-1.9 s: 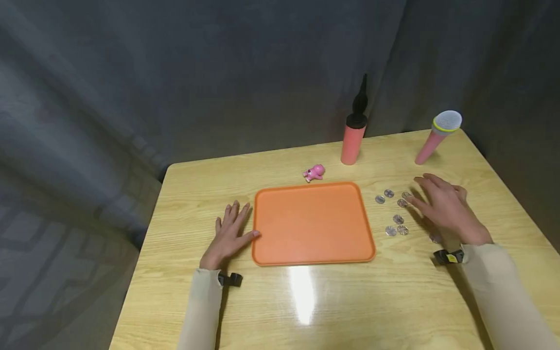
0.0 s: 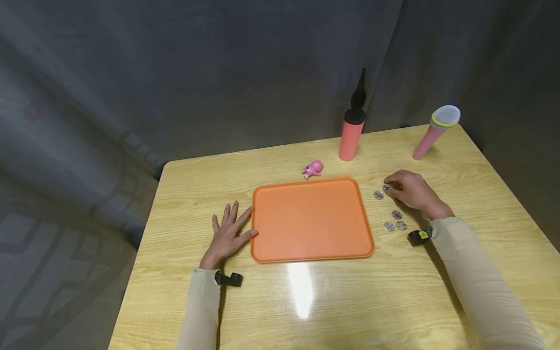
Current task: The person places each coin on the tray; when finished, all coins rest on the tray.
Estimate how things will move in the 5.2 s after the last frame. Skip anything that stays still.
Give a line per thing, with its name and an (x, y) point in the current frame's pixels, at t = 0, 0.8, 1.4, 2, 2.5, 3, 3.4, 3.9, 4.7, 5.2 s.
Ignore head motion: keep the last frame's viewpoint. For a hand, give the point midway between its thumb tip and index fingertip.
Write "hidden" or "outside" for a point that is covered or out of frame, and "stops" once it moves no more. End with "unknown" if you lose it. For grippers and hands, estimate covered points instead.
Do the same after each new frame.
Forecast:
silver coin: (387, 189) (386, 188) (387, 185) (389, 187) (376, 184) (352, 186) (339, 188) (320, 193) (291, 199) (277, 202)
right hand: (391, 187) (391, 185) (390, 187) (393, 183) (382, 178) (358, 182) (344, 184) (325, 189) (294, 197) (280, 200)

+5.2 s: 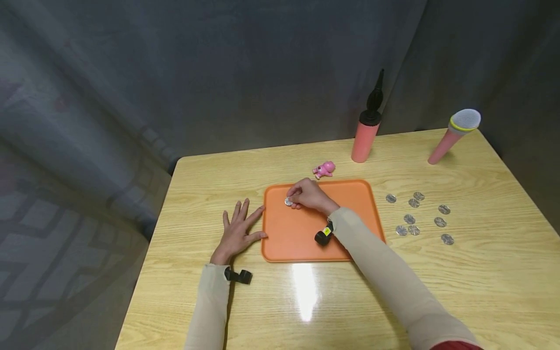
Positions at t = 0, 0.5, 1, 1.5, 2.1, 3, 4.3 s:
right hand: (291, 199) (282, 200) (278, 200) (277, 202) (293, 195) (356, 185) (406, 184)

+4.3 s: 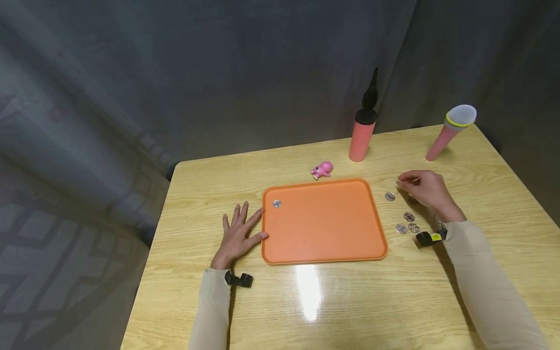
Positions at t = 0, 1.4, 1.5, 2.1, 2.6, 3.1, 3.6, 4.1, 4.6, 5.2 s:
silver coin: (389, 196) hidden hidden (386, 197) (387, 197) (389, 196) (390, 195) (389, 194) (380, 189) (360, 184)
right hand: (404, 182) (391, 191) (390, 192) (390, 194) (391, 195) (391, 196) (393, 195) (395, 190) (387, 184) (366, 181)

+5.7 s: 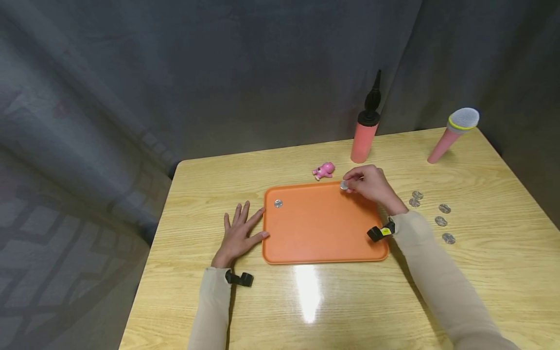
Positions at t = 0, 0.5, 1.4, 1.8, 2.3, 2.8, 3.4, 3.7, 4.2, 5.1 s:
silver coin: (344, 186) (329, 187) (311, 193) (302, 197) (294, 201) stops
right hand: (350, 182) (334, 183) (313, 190) (305, 194) (297, 199) (293, 199) (293, 202) (293, 199) (303, 193) (357, 186)

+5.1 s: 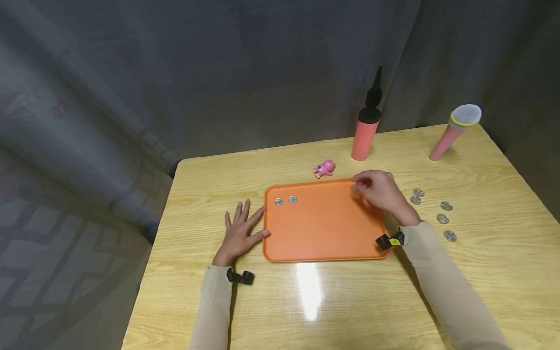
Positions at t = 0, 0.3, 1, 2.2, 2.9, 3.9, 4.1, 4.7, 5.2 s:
right hand: (358, 184) (384, 186) (430, 196) (467, 229) (458, 238) (458, 236) (458, 236) (461, 236) (462, 231)

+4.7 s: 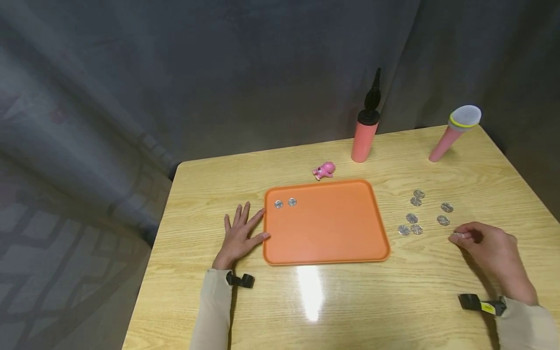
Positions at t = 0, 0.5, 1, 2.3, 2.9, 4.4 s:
silver coin: (458, 235) (450, 234) (430, 222) (365, 197) (335, 193) (307, 200)
right hand: (462, 237) (463, 233) (443, 220) (370, 195) (339, 191) (309, 197)

